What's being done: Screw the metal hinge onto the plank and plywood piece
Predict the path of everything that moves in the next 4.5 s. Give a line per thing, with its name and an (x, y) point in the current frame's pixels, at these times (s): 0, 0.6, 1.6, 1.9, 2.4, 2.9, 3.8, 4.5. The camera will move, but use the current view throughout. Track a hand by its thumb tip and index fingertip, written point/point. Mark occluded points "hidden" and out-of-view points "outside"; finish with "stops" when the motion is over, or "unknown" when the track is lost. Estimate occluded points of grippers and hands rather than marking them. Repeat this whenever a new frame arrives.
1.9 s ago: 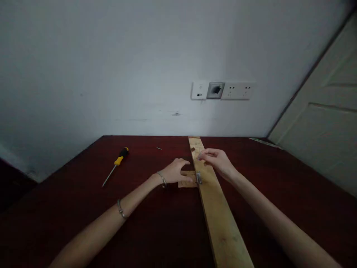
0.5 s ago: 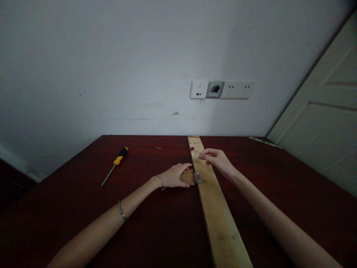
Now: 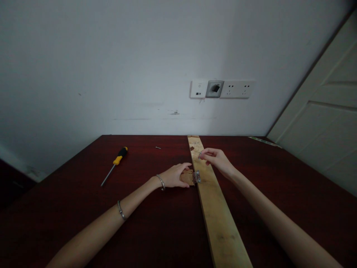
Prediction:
small metal screw: (199, 157) (198, 158) (194, 168) stops
right hand: (200, 156)/(201, 156) (199, 157)/(200, 158) (195, 168)/(194, 168) (194, 168)/(193, 169) (195, 169)/(194, 170) stops

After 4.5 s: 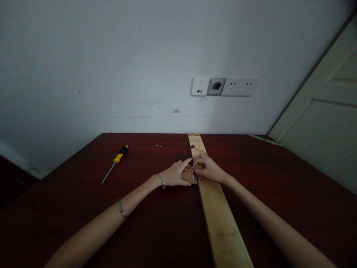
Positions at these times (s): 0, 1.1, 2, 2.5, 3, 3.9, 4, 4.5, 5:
right hand: (195, 170)/(195, 170) (194, 170)/(194, 170) (195, 171)/(194, 170) (194, 171)/(194, 170) (194, 171)/(194, 171) (194, 171)/(194, 170) (194, 171)/(194, 170) (199, 168)/(194, 162) (201, 170)/(195, 163)

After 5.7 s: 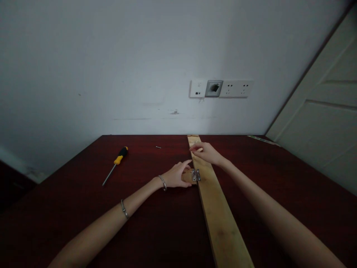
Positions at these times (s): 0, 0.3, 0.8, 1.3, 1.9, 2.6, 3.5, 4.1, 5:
small metal screw: (158, 147) (158, 147) hidden hidden (183, 141) (200, 169) (197, 172) (196, 175) (195, 176)
right hand: (194, 152)/(189, 151) (167, 142)/(167, 140) unknown

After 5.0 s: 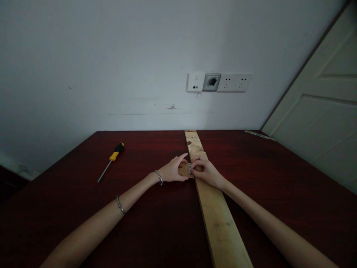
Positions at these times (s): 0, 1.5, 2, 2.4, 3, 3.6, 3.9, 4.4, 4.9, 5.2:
long wooden plank: (210, 194) (210, 194) (210, 194) (210, 194) (210, 194) (209, 195) (204, 195) stops
small plywood piece: (184, 170) (184, 171) (184, 170) (184, 170) (183, 170) (183, 171) (179, 170) (178, 170) stops
left hand: (187, 181)/(189, 154) (187, 180)/(189, 155) (187, 180)/(189, 155) (186, 180)/(190, 156) (186, 180)/(190, 155) (185, 181)/(188, 156) (182, 179)/(186, 155) (180, 181)/(184, 155) stops
right hand: (191, 171)/(191, 172) (193, 173)/(192, 173) (193, 174)/(192, 173) (193, 174)/(192, 173) (207, 153)/(205, 149) (202, 159)/(200, 158) (201, 159)/(198, 160) (199, 159)/(198, 161) stops

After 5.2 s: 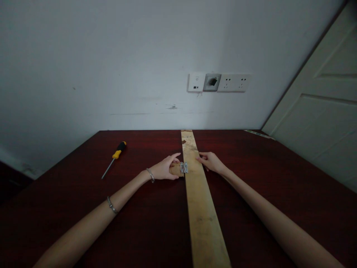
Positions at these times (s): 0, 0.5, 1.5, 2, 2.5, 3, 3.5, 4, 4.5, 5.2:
yellow and black screwdriver: (116, 156) (116, 156) (116, 156) (116, 156) (111, 159) (112, 157) (146, 126) (169, 137) (172, 142) (195, 135)
left hand: (177, 179)/(181, 154) (177, 179)/(181, 154) (176, 172)/(180, 153) (123, 142)/(125, 137) (117, 154)/(110, 157) (118, 152)/(112, 156) (149, 121)/(146, 126) (173, 133)/(173, 132) (177, 138)/(178, 135) (172, 170)/(177, 147)
right hand: (196, 158)/(196, 161) (196, 158)/(194, 158) (198, 156)/(198, 152) (205, 151)/(202, 149) (203, 153)/(201, 151) (204, 152)/(202, 151) (191, 130)/(189, 131) (177, 122)/(181, 104) (175, 131)/(177, 110) (200, 123)/(203, 108)

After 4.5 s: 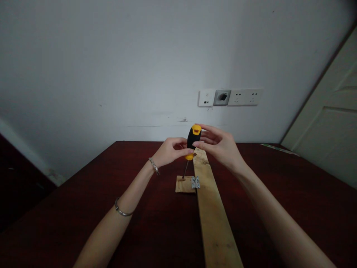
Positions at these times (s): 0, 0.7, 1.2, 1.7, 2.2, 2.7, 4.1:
yellow and black screwdriver: (190, 155) (211, 149) (202, 153) stops
left hand: (194, 151)/(194, 148) (187, 183)/(191, 160) (187, 199)/(193, 171) (187, 197)/(192, 170) stops
right hand: (194, 145)/(195, 125) (216, 138)/(218, 124) (205, 144)/(206, 130) (205, 145)/(205, 130) (204, 146)/(204, 131) (204, 146)/(203, 131) (205, 145)/(203, 127)

